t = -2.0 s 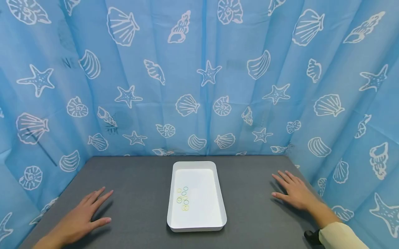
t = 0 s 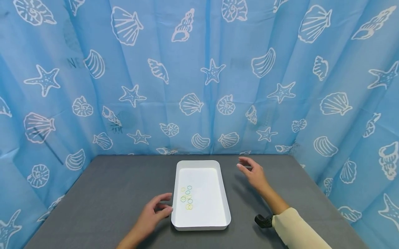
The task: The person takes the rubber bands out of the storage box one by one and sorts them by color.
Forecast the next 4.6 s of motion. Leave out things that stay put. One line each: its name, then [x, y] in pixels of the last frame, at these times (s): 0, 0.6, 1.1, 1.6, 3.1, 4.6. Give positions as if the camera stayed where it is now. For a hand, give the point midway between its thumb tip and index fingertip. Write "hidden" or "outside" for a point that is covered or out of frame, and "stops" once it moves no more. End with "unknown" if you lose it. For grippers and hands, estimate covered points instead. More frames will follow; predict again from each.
right hand: [242, 162] [227, 161] [215, 163] [202, 171] [192, 187] [197, 180]

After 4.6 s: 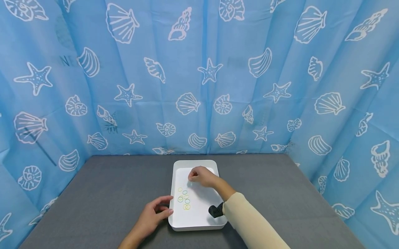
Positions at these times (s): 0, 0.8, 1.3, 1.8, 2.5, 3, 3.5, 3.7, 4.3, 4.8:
blue rubber band: [190, 182] [210, 169] [221, 172] [224, 174] stops
right hand: [194, 180] [214, 168] [225, 169] [228, 173] [229, 173] [229, 170] [220, 164] [215, 162] [200, 170] [193, 179]

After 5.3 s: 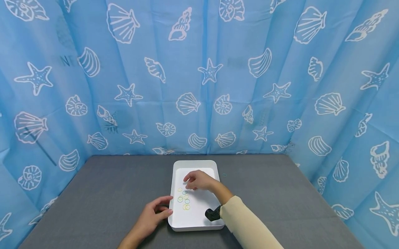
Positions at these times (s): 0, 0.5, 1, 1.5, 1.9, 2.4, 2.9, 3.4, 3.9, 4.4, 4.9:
blue rubber band: [185, 192] [185, 192] [185, 193] [185, 192] [188, 191] [193, 179] [204, 171] [215, 169] [224, 171] [228, 174] [229, 174]
right hand: [189, 185] [189, 191] [189, 193] [190, 192] [192, 189] [198, 178] [208, 170] [219, 167] [228, 170] [232, 172] [233, 173]

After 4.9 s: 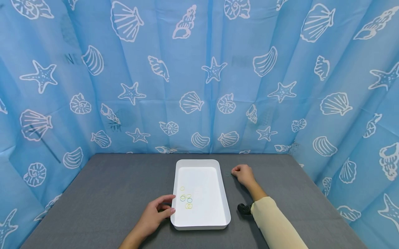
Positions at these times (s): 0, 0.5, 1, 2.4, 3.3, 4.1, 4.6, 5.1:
yellow rubber band: [183, 188] [183, 188] [183, 188] [183, 188] [183, 188] [182, 189] [184, 187] [192, 176]
right hand: [236, 172] [235, 168] [225, 161] [191, 175] [185, 188] [188, 190] [189, 185] [197, 174]

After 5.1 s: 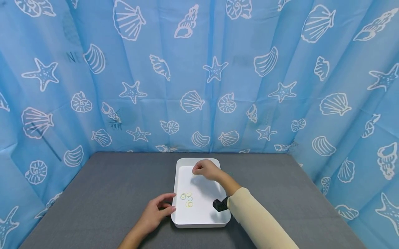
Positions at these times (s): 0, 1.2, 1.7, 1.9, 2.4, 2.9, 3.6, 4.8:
yellow rubber band: [193, 174] [223, 174] [230, 177] [233, 177] [236, 175] stops
right hand: [197, 173] [228, 171] [235, 175] [238, 176] [241, 174] [241, 172] [242, 170] [213, 160]

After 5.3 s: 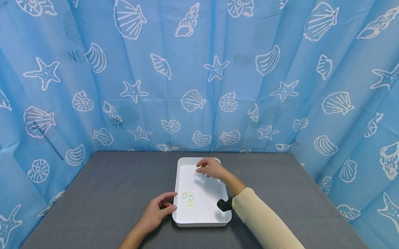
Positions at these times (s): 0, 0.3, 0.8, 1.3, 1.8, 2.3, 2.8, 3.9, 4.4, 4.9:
yellow rubber band: [190, 194] [190, 194] [190, 194] [190, 194] [190, 194] [189, 194] [191, 191] [217, 167] [228, 169] [237, 172]
right hand: [200, 169] [194, 176] [192, 187] [194, 192] [194, 193] [195, 193] [196, 189] [222, 164] [234, 168] [242, 171]

